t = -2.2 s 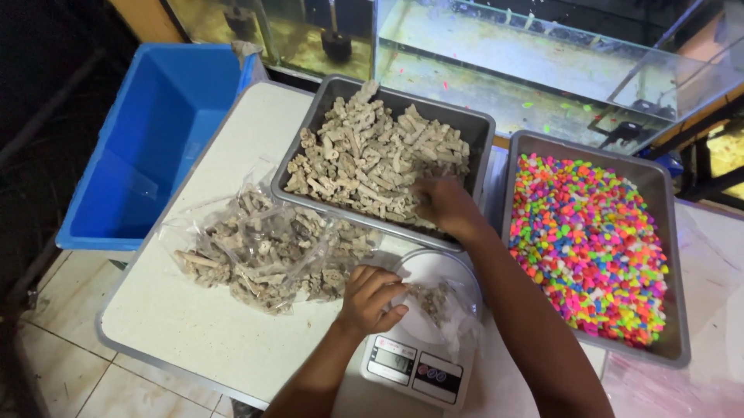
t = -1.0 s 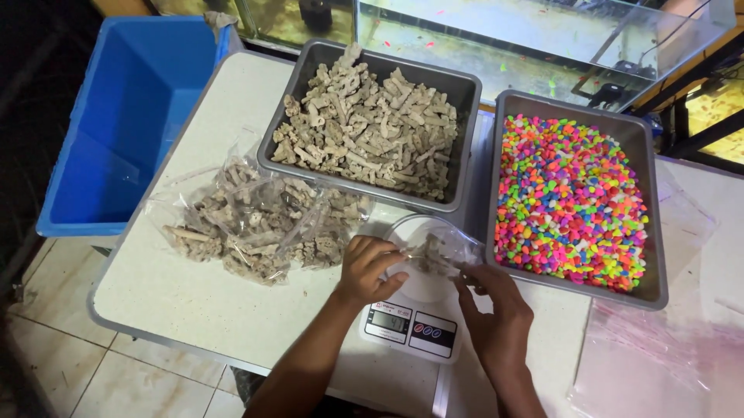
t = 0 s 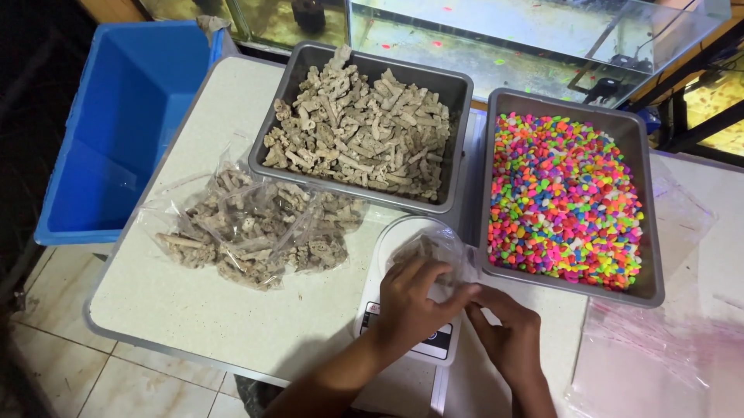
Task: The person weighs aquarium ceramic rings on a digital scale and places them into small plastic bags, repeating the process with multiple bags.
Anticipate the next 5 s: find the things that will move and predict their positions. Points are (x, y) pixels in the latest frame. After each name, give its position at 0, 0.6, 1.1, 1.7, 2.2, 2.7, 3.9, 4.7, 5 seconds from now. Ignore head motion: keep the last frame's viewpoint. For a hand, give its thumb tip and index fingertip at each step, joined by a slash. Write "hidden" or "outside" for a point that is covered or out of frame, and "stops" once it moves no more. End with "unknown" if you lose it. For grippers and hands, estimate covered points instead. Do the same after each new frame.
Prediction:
bunch of long beige ceramic pieces: hidden hidden hidden hidden hidden hidden hidden (379, 159) (408, 148)
left hand: (477, 285)/(449, 277) (430, 267)/(435, 256) (376, 249)/(374, 235) (378, 297)/(377, 273) (381, 290)/(379, 264) stops
right hand: (468, 306)/(467, 289) (453, 291)/(444, 260) (525, 264)/(518, 255) (393, 186)/(409, 143) (351, 181)/(357, 146) (360, 160)/(354, 147) (367, 156)/(364, 141) (371, 152)/(369, 144) (394, 142)/(394, 137)

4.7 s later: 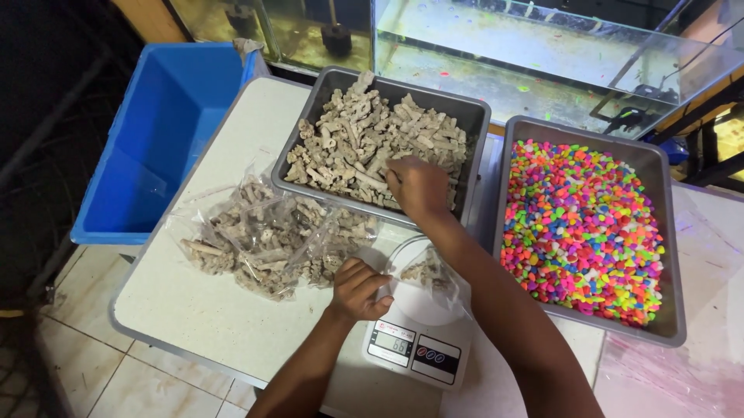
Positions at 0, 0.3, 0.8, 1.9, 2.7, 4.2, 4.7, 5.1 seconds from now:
bunch of long beige ceramic pieces: (395, 179) (424, 170) (510, 320) (470, 287) (462, 284) hidden hidden hidden
left hand: (392, 303)/(391, 281) (392, 306)/(391, 282) (395, 311)/(393, 288) (449, 299)/(440, 293) (436, 294)/(434, 295) (406, 275)/(408, 277) (402, 269)/(402, 267) (434, 324)/(397, 232)
right hand: (388, 172)/(387, 164) (410, 163)/(411, 159) (544, 306)/(539, 320) (483, 269)/(488, 271) (470, 257)/(476, 257) (460, 287)/(444, 257) (465, 296)/(463, 283) (463, 312)/(477, 281)

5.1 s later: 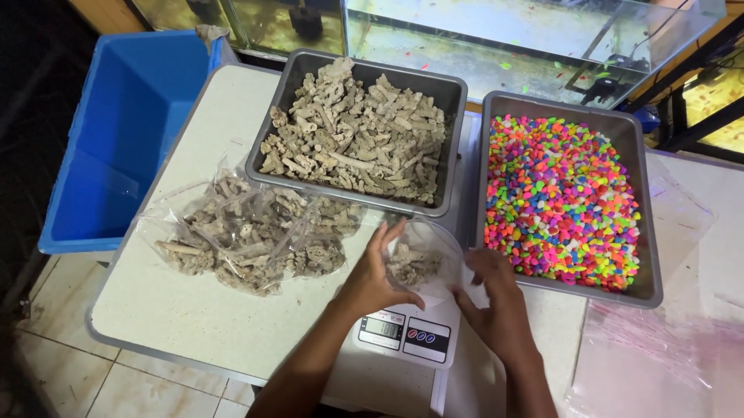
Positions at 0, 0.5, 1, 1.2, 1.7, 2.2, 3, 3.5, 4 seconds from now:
left hand: (424, 307)/(382, 218) (414, 309)/(399, 227) (406, 276)/(404, 263) (397, 266)/(399, 265) (387, 258)/(389, 260) (390, 261)/(389, 262) (377, 255)/(383, 248) (372, 259)/(379, 243) (367, 260)/(378, 243)
right hand: (453, 292)/(464, 260) (438, 295)/(445, 255) (447, 283)/(450, 266) (451, 277)/(449, 271) (454, 276)/(454, 274) (442, 278)/(442, 275) (466, 279)/(460, 276) (469, 287)/(465, 284) (506, 238)/(505, 240)

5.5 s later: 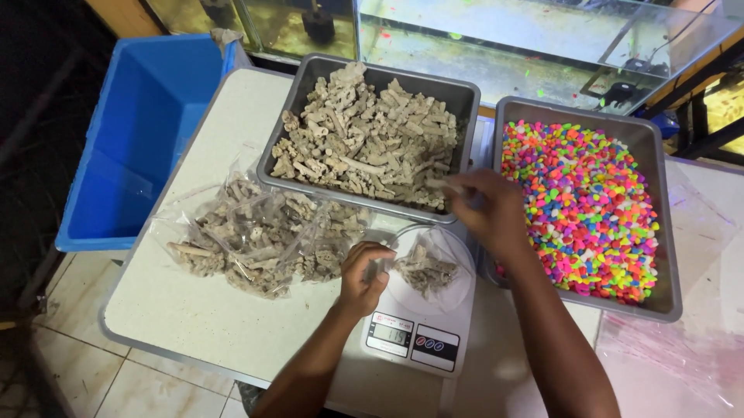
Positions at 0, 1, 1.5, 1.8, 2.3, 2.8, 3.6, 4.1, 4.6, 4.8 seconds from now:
beige ceramic stick: hidden hidden hidden hidden hidden (433, 180) (467, 291) (451, 281) (462, 267) (451, 270)
left hand: (386, 272)/(395, 255) (391, 276)/(397, 257) (388, 277)/(394, 259) (390, 280)/(397, 262) (393, 281)/(398, 263) (392, 275)/(398, 260) (410, 269)/(408, 259) (399, 267)/(402, 264) stops
right hand: (451, 198)/(449, 182) (484, 230)/(489, 228) (408, 204)/(418, 172) (412, 204)/(407, 179) (410, 202)/(411, 195) (436, 190)/(434, 178) (484, 304)/(485, 295) (461, 291)/(462, 285) (476, 277)/(476, 273) (462, 278)/(466, 277)

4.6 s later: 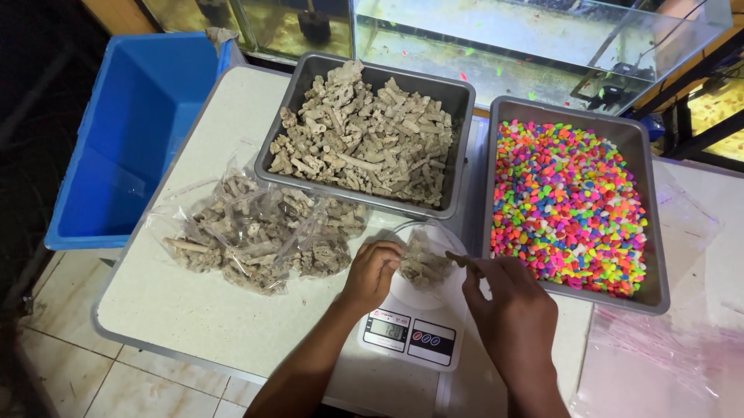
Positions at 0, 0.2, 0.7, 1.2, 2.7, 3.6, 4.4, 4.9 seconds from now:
left hand: (396, 260)/(398, 259) (396, 260)/(399, 259) (397, 260)/(399, 259) (399, 263)/(398, 258) (414, 285)/(398, 225) (402, 264)/(401, 242) (397, 258)/(401, 241) (394, 252)/(397, 240)
right hand: (475, 269)/(474, 264) (461, 270)/(465, 269) (456, 283)/(465, 279) (477, 254)/(484, 257) (453, 287)/(467, 266) (463, 285)/(470, 271) (468, 291)/(472, 284) (467, 171)/(472, 161)

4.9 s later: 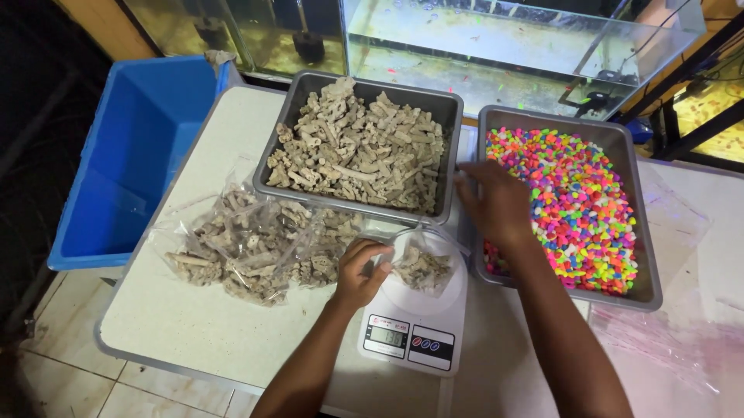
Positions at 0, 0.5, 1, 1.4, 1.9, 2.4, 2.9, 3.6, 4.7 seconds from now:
small beige ceramic piece: hidden hidden (447, 178) (457, 252) hidden hidden hidden hidden hidden
right hand: (457, 178)/(461, 168) (425, 187)/(435, 186) (452, 198)/(458, 186) (464, 268)/(471, 260) (471, 261)/(463, 241) (465, 224)/(466, 221) (453, 228)/(458, 232) (434, 201)/(445, 195) (410, 196)/(403, 173)

